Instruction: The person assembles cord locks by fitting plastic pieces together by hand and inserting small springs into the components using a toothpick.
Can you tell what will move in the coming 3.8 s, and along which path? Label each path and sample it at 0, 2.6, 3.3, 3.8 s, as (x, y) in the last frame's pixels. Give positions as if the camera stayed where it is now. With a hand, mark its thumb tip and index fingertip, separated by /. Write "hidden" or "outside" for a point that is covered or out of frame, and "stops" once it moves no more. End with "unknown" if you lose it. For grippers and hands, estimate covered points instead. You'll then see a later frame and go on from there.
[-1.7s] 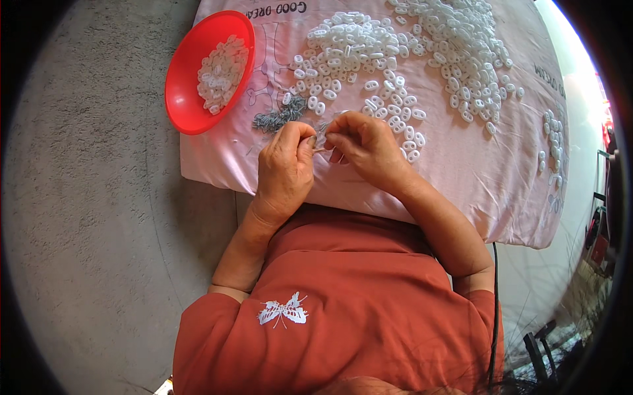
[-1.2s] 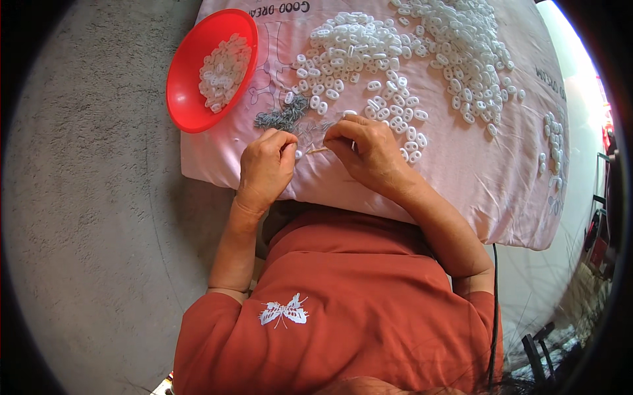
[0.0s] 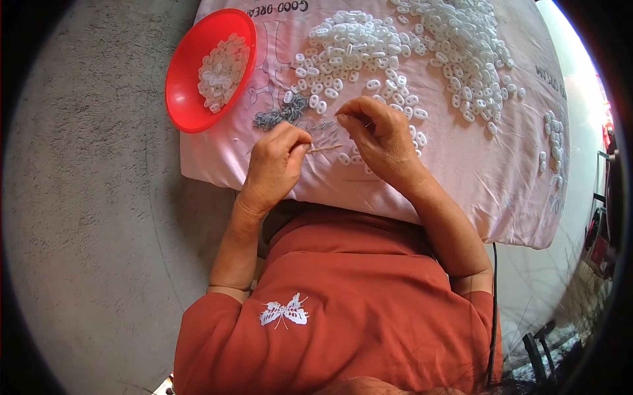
left hand: (301, 142)/(303, 140) (282, 137)/(289, 130) (292, 140)/(295, 130) (294, 136)/(297, 128)

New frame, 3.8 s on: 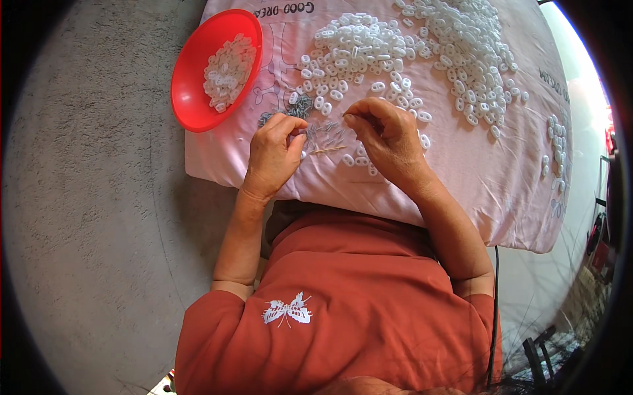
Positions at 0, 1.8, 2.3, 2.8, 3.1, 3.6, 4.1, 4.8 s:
small tangle of metal springs: hidden hidden hidden hidden hidden hidden (316, 141) (328, 143)
left hand: (299, 137)/(303, 129) (319, 136)/(316, 141) (298, 129)/(296, 128) (298, 131)/(299, 128) (303, 133)/(302, 131) (298, 131)/(297, 129) (313, 140)/(313, 139) (327, 145)/(329, 143)
right hand: (349, 119)/(351, 115) (339, 138)/(339, 133) (342, 133)/(343, 130) (342, 133)/(342, 130) (343, 133)/(343, 130) (334, 153)/(333, 149) (341, 137)/(337, 131) (333, 142)/(338, 136)

